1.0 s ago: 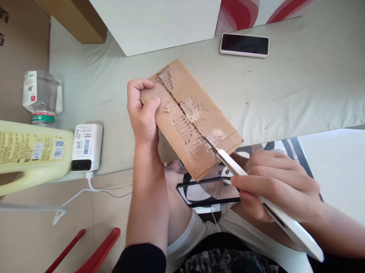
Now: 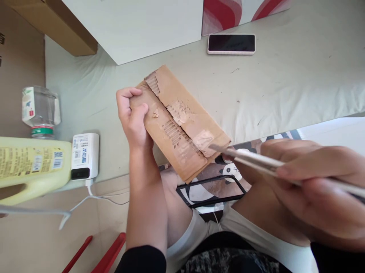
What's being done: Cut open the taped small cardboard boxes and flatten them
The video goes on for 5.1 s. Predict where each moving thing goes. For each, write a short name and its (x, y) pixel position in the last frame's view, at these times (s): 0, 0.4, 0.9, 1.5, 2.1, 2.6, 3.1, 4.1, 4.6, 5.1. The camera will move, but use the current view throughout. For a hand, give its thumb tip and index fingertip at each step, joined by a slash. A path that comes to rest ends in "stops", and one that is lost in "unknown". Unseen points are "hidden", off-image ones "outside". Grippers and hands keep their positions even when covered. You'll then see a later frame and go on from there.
small brown cardboard box: (180, 124) (178, 122) (183, 122) (186, 117) (184, 115) (165, 120) (186, 101) (178, 94) (192, 97) (173, 108)
white utility knife: (285, 171) (235, 106) (226, 102) stops
left hand: (148, 109)/(135, 96) (147, 103)/(135, 97) (146, 99)/(138, 98) (151, 101)/(142, 96) (152, 103)/(140, 96) unknown
right hand: (304, 159)/(277, 169) (223, 124)/(228, 99) (214, 156)/(210, 122) (214, 149)/(201, 134) (215, 148)/(201, 135) (221, 121)/(212, 126) (212, 135)/(209, 113) (223, 116)/(220, 103) (245, 102)/(231, 107) (248, 96)/(238, 97)

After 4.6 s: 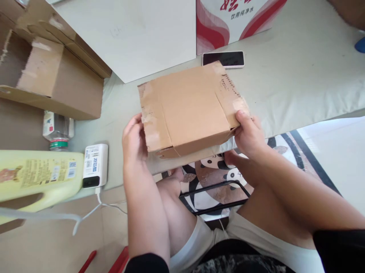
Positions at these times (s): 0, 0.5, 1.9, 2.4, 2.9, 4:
small brown cardboard box: (191, 108) (175, 118) outside outside stops
small brown cardboard box: (57, 76) (57, 76) (57, 76) (57, 76) (57, 76) (126, 111)
left hand: (139, 115)/(147, 115) (128, 112)/(138, 112) (113, 118)/(121, 115) (107, 116)/(116, 114) (81, 133)/(91, 135) (50, 169)/(52, 168)
right hand: (237, 110)/(227, 115) (239, 105)/(232, 106) outside (286, 52)/(286, 51) (203, 57)/(202, 54) (106, 131)/(93, 141)

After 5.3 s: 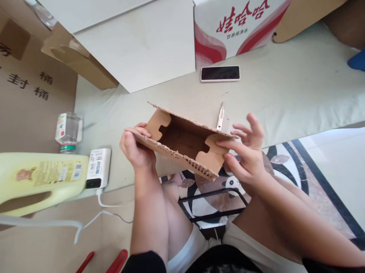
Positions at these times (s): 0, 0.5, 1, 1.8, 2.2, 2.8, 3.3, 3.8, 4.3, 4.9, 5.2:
white utility knife: (220, 118) (220, 118) (220, 118) (220, 118) (220, 118) (222, 126) stops
small brown cardboard box: (184, 142) (189, 142) (169, 121) (186, 120) (187, 123) (188, 122) (190, 121) (186, 121) stops
left hand: (122, 131)/(138, 142) (154, 127)/(159, 118) (139, 122)/(145, 122) (167, 125)/(166, 120) (172, 128)/(165, 112) (168, 133)/(162, 114) (190, 146)/(192, 138) (183, 140)/(186, 145) (186, 140)/(181, 148) (183, 140)/(186, 145) (185, 139)/(185, 144)
right hand: (224, 152)/(217, 146) (227, 157)/(215, 148) (212, 162)/(199, 137) (222, 158)/(212, 141) (225, 148)/(217, 134) (223, 138)/(223, 132) (222, 138)/(223, 126) (222, 139)/(223, 126) (224, 140)/(223, 127) (221, 139)/(222, 127) (221, 138)/(222, 127)

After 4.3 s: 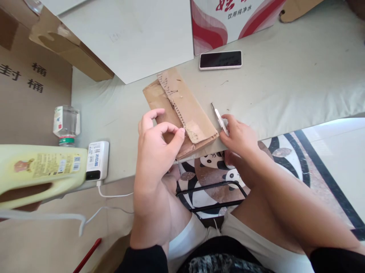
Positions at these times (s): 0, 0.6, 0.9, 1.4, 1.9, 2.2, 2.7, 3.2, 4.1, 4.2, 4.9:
white utility knife: (220, 120) (219, 119) (219, 119) (219, 119) (219, 118) (219, 118) (224, 112) (224, 111) (215, 164) (213, 177) (201, 180)
left hand: (180, 130)/(176, 139) (177, 129)/(180, 134) (178, 128)/(179, 133) (173, 135)/(174, 137) (184, 131)/(193, 132) (180, 140)/(190, 134) (183, 146)/(190, 134) (184, 146)/(197, 135) (193, 154)/(191, 138) (191, 155)/(190, 138) (182, 154)/(189, 140)

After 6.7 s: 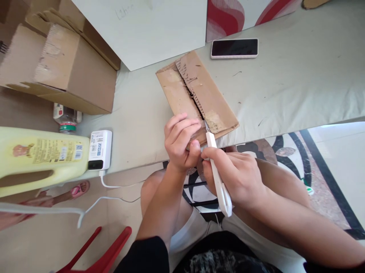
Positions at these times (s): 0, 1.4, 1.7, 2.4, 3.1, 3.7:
white utility knife: (217, 170) hidden (287, 144) (236, 110) (241, 106) (241, 106)
small brown cardboard box: (196, 99) (193, 98) (193, 99) (168, 96) (176, 94) (181, 92)
left hand: (196, 141)/(203, 129) (205, 145)/(202, 121) (208, 146)/(192, 115) (148, 124)/(137, 119) (140, 119)/(135, 120) (144, 117)/(139, 114)

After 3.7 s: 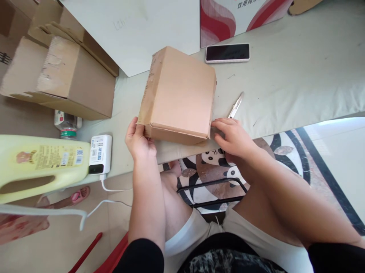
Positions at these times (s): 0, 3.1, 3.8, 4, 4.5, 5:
small brown cardboard box: (178, 96) (172, 110) (178, 118) (178, 117) (173, 125) (174, 121)
left hand: (143, 121)/(138, 118) (126, 112)/(143, 110) (132, 120)/(130, 108) (125, 118)/(132, 114) (129, 113)/(114, 120) (122, 113)/(137, 121)
right hand: (217, 134)/(207, 129) (227, 116)/(232, 121) (234, 113)/(231, 113) (234, 112)/(232, 112) (229, 116)/(224, 117) (229, 116)/(227, 116)

